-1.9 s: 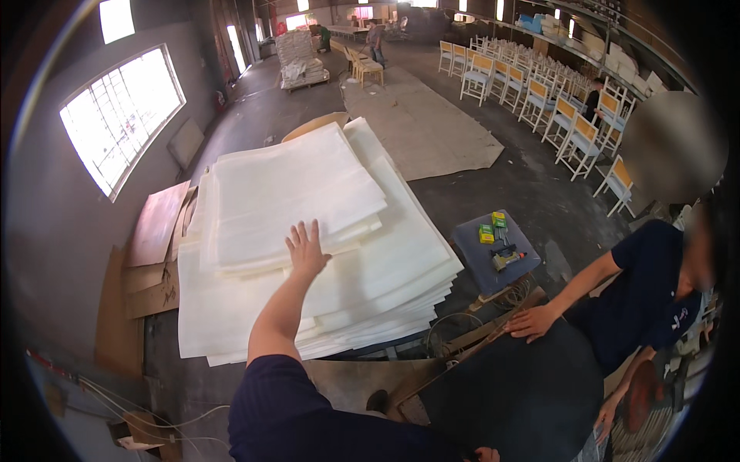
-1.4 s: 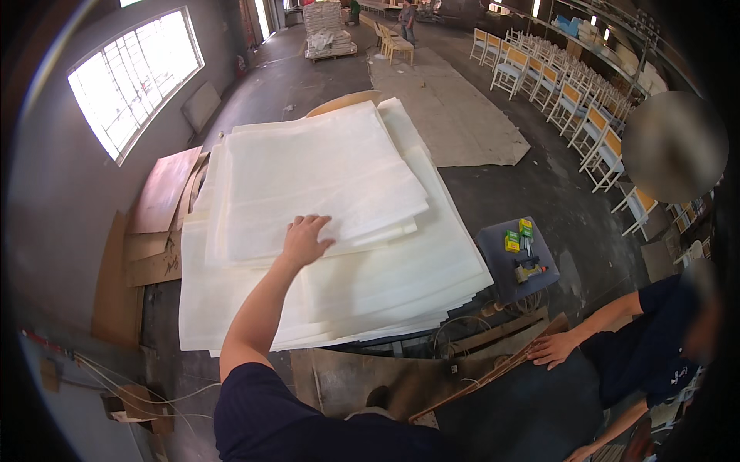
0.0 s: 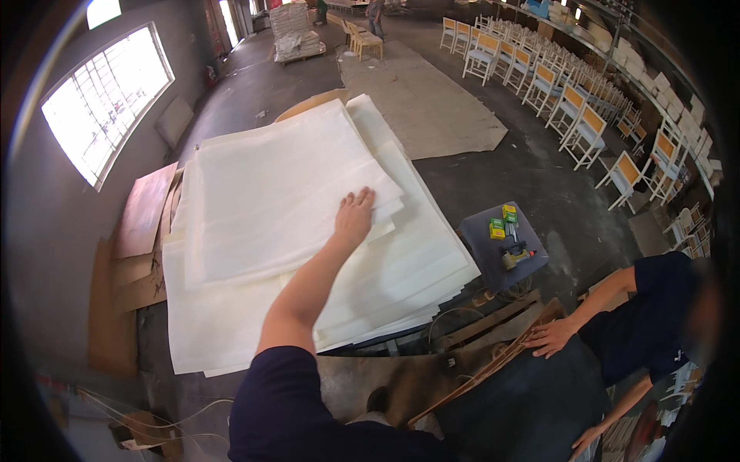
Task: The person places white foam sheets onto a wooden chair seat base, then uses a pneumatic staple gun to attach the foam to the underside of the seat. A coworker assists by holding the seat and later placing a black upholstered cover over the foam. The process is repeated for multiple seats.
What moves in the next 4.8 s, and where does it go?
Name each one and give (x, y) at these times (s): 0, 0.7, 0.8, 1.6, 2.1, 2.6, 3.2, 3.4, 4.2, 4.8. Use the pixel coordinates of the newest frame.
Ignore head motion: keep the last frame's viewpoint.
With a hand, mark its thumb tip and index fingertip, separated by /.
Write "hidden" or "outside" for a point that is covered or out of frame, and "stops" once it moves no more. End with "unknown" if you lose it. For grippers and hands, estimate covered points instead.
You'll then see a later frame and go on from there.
plywood seat base with white foam padding: (289, 185) (289, 193) (294, 196) (289, 189) (300, 172) (289, 136) (386, 183) (445, 191) (490, 269) (564, 407)
left hand: (368, 211)/(368, 189) (348, 244)/(349, 229) (348, 253)/(349, 244) (287, 237)/(295, 208) (279, 209)/(291, 175) (285, 114)/(280, 92) (414, 111)/(396, 77) outside (317, 276)/(335, 247) (502, 362)/(513, 349)
right hand: outside/(483, 461) outside outside outside/(483, 459) outside/(481, 461) outside (440, 451)/(450, 435) (359, 394)/(359, 375) (505, 391)/(514, 342) outside/(563, 441)

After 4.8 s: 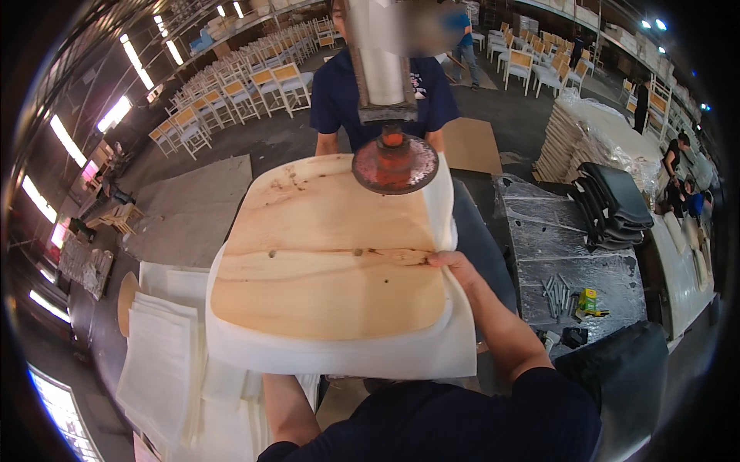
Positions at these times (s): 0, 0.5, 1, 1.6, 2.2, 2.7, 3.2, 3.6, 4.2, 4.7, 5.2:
plywood seat base with white foam padding: (333, 252) (388, 239) (396, 247) (401, 261) (408, 267) (405, 263) (410, 266) (403, 269) stops
black leather seat cover: (483, 254) (483, 254) (483, 254) (483, 254) (483, 254) (483, 254) (490, 249) (494, 246) (500, 241) stops
left hand: (243, 296)/(264, 279) (291, 287)/(311, 275) (299, 288)/(317, 276) (321, 317)/(327, 311) (334, 316)/(329, 305) (337, 330)/(331, 314) (317, 311)/(318, 306) (316, 303)/(319, 310) (317, 303)/(319, 311) (317, 305)/(318, 314) (322, 306)/(323, 318)
right hand: (429, 259)/(403, 253) (490, 227)/(472, 228) (497, 254)/(492, 250) (483, 277)/(486, 253) (481, 284)/(495, 259) (485, 286)/(498, 264) (484, 282)/(496, 265) (488, 261)/(496, 260) (487, 261)/(501, 264) (491, 260)/(500, 266) (498, 263)/(507, 266)

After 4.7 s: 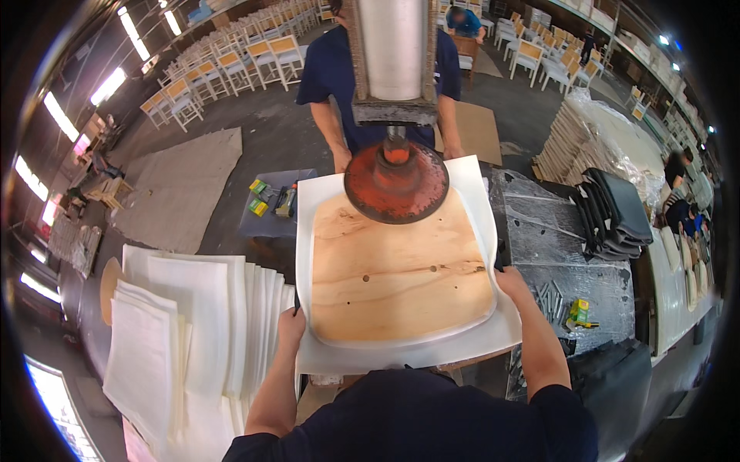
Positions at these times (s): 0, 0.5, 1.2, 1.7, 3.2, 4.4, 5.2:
plywood seat base with white foam padding: (399, 268) (399, 263) (395, 264) (398, 266) (396, 266) (402, 272) (433, 263)
black leather seat cover: (499, 252) (503, 250) (499, 250) (303, 268) (482, 252) stops
left hand: (303, 304)/(303, 312) (307, 305)/(308, 316) (307, 306)/(308, 314) (312, 302)/(311, 318) (364, 300)/(359, 272) (384, 348)/(390, 328) (442, 338)/(441, 335)
right hand: (491, 267)/(499, 272) (498, 270)/(507, 273) (497, 272)/(502, 279) (490, 272)/(502, 282) (430, 290)/(435, 266) (499, 316)/(496, 311) (524, 362)/(532, 363)

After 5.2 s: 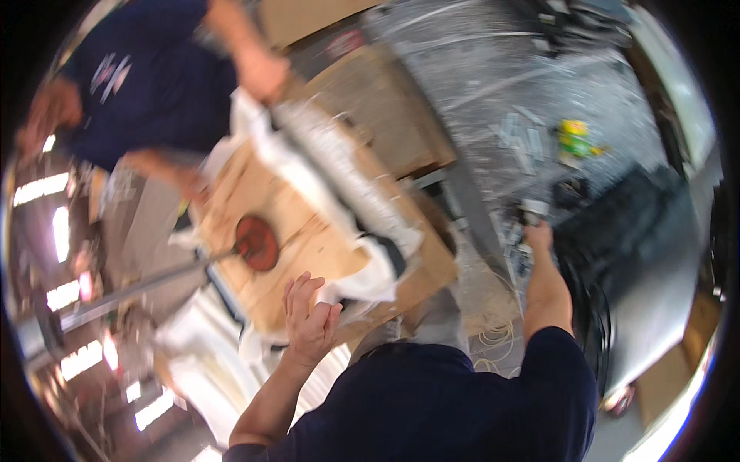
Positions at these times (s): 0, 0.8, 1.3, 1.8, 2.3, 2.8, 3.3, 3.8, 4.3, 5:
plywood seat base with white foam padding: (272, 237) (256, 254) (263, 249) (270, 239) (279, 232) (279, 234) (279, 234) (260, 248) stops
black leather seat cover: (387, 252) (349, 307) (380, 278) (381, 258) (386, 254) (384, 262) (383, 267) (350, 283) (345, 286) (330, 298)
gray pneumatic staple gun: (530, 222) (488, 316) (418, 344) (369, 319) (344, 283) (349, 287) (341, 290) (333, 288) (328, 286) (318, 320)
left hand: (333, 311)/(328, 310) (307, 340)/(302, 333) (350, 305)/(340, 297) (343, 279)/(339, 273) (347, 277)/(343, 271) (340, 277)/(338, 277) (338, 278)/(337, 279) (327, 334)/(319, 325) (300, 328)/(293, 323) (291, 310)/(287, 310)
right hand: (519, 225)/(532, 220) (476, 308)/(489, 290) (410, 347)/(420, 315) (364, 323)/(373, 303) (340, 289)/(359, 284) (344, 294)/(359, 291) (333, 294)/(347, 287) (329, 291)/(345, 282) (326, 291)/(345, 277) (308, 325)/(325, 309)

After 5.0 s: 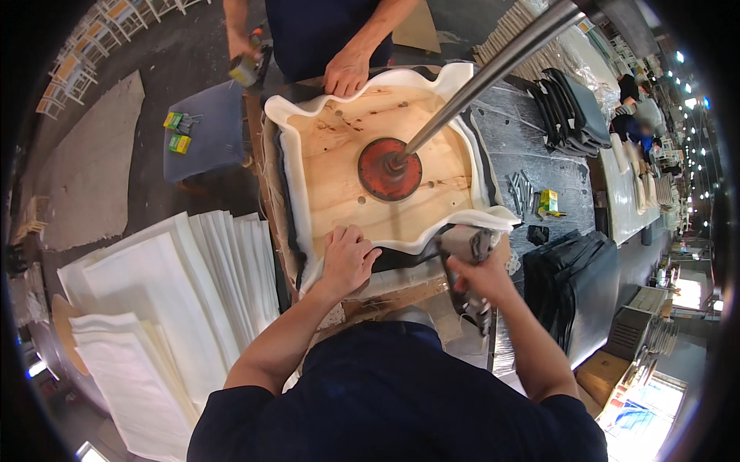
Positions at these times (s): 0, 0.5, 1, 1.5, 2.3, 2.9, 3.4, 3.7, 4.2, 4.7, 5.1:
black leather seat cover: (399, 258) (393, 261) (458, 238) (452, 230) (449, 245) (444, 241) (441, 243) (437, 244) (436, 245) (432, 241) (429, 245)
gray pneumatic staple gun: (467, 252) (418, 265) (415, 264) (476, 260) (471, 236) (466, 235) (467, 242) (465, 239) (462, 244) (463, 238) (453, 242)
left hand: (380, 254)/(370, 255) (389, 250)/(382, 252) (388, 252)/(383, 253) (438, 247)/(429, 234) (445, 238)/(438, 234) (440, 234)/(434, 231) (431, 242)/(429, 241) (431, 244)/(425, 239) (432, 243)/(426, 241) (427, 249)/(420, 242) (424, 243)/(420, 233)
right hand: (446, 258)/(450, 250) (399, 271)/(407, 270) (393, 272)/(406, 258) (460, 263)/(471, 241) (456, 242)/(463, 243) (452, 242)/(458, 235) (449, 254)/(456, 246) (445, 252)/(454, 235) (448, 255)/(451, 237) (445, 250)/(450, 240) (436, 253)/(444, 239)

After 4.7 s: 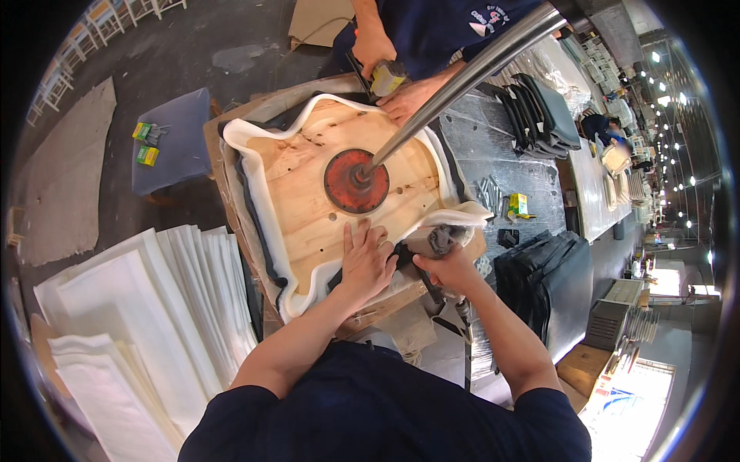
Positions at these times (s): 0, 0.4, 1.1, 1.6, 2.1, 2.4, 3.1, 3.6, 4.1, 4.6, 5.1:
black leather seat cover: (400, 252) (397, 256) (395, 259) (390, 260) (388, 262) (385, 260) (382, 261) (375, 267) (375, 270) (369, 269) (368, 273)
gray pneumatic staple gun: (431, 247) (421, 252) (420, 263) (420, 257) (411, 260) (414, 263) (409, 268) (403, 268) (399, 277) (403, 273) (391, 276)
left hand: (395, 260)/(388, 253) (392, 254)/(387, 244) (387, 262)/(383, 256) (381, 262)/(377, 256) (378, 262)/(375, 256) (376, 262)/(371, 255) (372, 261)/(369, 258) (367, 259)/(366, 256) (369, 261)/(366, 260) (362, 270)/(355, 235) (366, 273)/(354, 231)
right hand: (413, 260)/(417, 250) (404, 264)/(412, 250) (406, 274)/(410, 250) (404, 271)/(410, 253) (394, 273)/(404, 248) (397, 277)/(404, 252) (394, 282)/(401, 258) (385, 281)/(396, 258) (382, 288)/(392, 261) (382, 282)/(392, 259) (371, 285)/(383, 260)

